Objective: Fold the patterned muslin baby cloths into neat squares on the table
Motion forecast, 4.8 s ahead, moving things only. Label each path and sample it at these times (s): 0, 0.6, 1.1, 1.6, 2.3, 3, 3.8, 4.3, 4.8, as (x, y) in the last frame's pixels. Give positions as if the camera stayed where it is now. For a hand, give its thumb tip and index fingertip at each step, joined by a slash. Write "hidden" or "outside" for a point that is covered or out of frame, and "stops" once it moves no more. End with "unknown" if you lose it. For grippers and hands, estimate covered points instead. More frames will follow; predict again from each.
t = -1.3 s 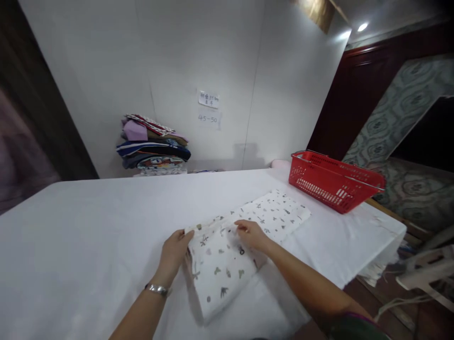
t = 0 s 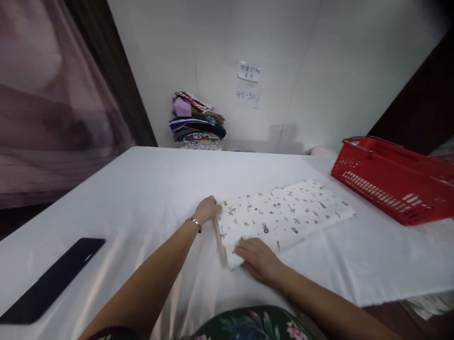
white patterned muslin cloth: (280, 215) (279, 219) (273, 220) (257, 215) (257, 214) (256, 214) (253, 216) (234, 212) (214, 208)
left hand: (218, 208)/(217, 207) (220, 212)/(218, 210) (220, 216)/(221, 212) (205, 198)/(206, 195) (202, 201)/(203, 190) (223, 229)/(222, 213) (208, 204)/(199, 204) unknown
right hand: (246, 263)/(234, 252) (227, 290)/(221, 274) (241, 287)/(237, 261) (213, 283)/(209, 252) (227, 279)/(223, 241) (321, 207)/(323, 201) (327, 204)/(331, 201) unknown

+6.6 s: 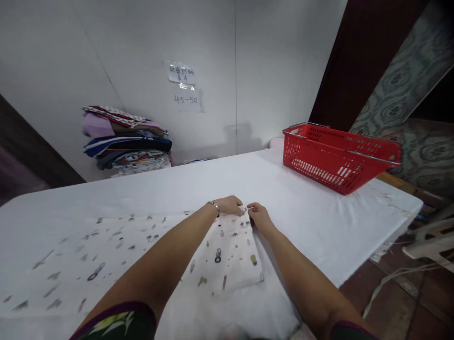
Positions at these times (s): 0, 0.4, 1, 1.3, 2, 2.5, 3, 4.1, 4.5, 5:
white patterned muslin cloth: (135, 253) (135, 254) (141, 255) (142, 260) (142, 260) (156, 258) (164, 265) (176, 268) (177, 260) (184, 265)
left hand: (242, 215)/(237, 213) (242, 216)/(244, 205) (249, 221)/(248, 216) (263, 282)/(262, 269) (257, 301)/(263, 286) (279, 298)/(278, 297) (266, 296)/(264, 279) (168, 225)/(169, 224) (171, 219)/(173, 215) (186, 232)/(186, 214)

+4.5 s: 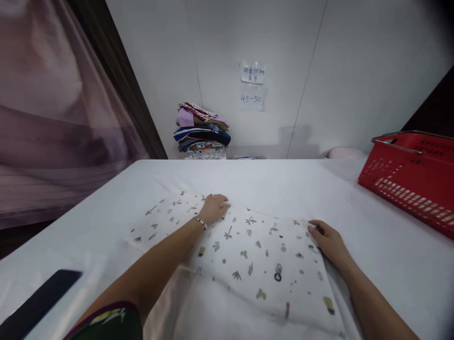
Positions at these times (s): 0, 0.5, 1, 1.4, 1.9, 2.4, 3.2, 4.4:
white patterned muslin cloth: (227, 246) (233, 254) (234, 251) (229, 244) (222, 252) (223, 241) stops
left hand: (227, 205)/(228, 202) (242, 223)/(242, 206) (210, 227)/(209, 212) (172, 227)/(170, 215) (170, 202)/(176, 199) (178, 189)/(182, 191) (191, 202)/(192, 193) unknown
right hand: (310, 227)/(309, 224) (310, 229)/(311, 225) (307, 231)/(309, 219) (271, 284)/(265, 255) (245, 224)/(244, 221) (228, 208)/(228, 212) (210, 228)/(213, 210) (227, 244)/(234, 223)

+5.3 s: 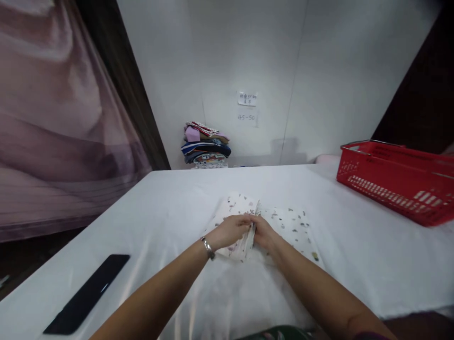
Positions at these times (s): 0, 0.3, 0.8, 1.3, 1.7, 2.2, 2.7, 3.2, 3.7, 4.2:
white patterned muslin cloth: (254, 229) (269, 226) (276, 230) (277, 232) (252, 224) (224, 234) (223, 230) (224, 225) (225, 229) (221, 242)
left hand: (251, 227)/(254, 227) (243, 216)/(245, 214) (251, 228)/(246, 218) (246, 221)/(238, 217) (227, 205)/(227, 198) (204, 220)/(201, 211) (225, 241)/(225, 229) (235, 265)/(243, 242) (232, 252)/(233, 235) (215, 237)/(206, 225)
right hand: (244, 215)/(243, 218) (284, 216)/(279, 208) (304, 224)/(303, 212) (305, 231)/(316, 218) (284, 225)/(294, 214) (258, 232)/(259, 221) (259, 208)/(260, 218) (256, 217)/(256, 220) (259, 218)/(255, 215) (209, 210)/(209, 196)

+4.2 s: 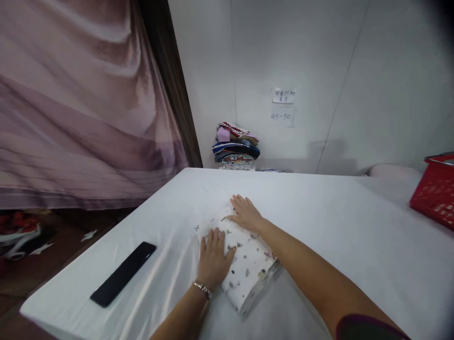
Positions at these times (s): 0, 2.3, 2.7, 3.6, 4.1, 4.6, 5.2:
white patterned muslin cloth: (238, 257) (260, 226) (260, 229) stops
left hand: (233, 248)/(225, 232) (237, 200)/(235, 203) (229, 232)/(228, 227) (243, 245)/(245, 246) (247, 245)/(250, 245) stops
right hand: (229, 219)/(232, 202) (281, 248)/(280, 251) (282, 251)/(278, 259) (271, 246)/(269, 248) (271, 252)/(263, 247) (270, 252)/(259, 247) (267, 251)/(261, 248)

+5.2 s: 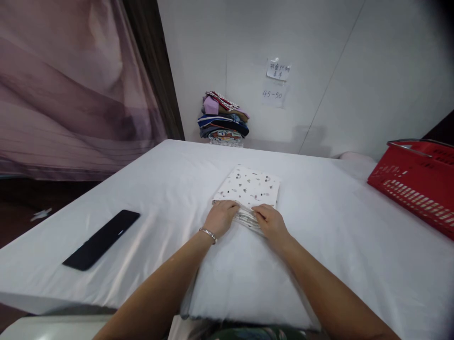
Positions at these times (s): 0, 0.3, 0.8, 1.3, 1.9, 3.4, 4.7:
left hand: (235, 212)/(241, 211) (234, 211)/(238, 213) (232, 208)/(238, 207) (234, 205)/(236, 206) (237, 204)/(239, 204) (230, 206)/(233, 205) (225, 201)/(229, 200)
right hand: (256, 212)/(250, 211) (258, 211)/(249, 209) (251, 218)/(246, 212) (252, 216)/(248, 214) (250, 208)/(249, 210) (250, 210)/(250, 216) (245, 206)/(242, 203)

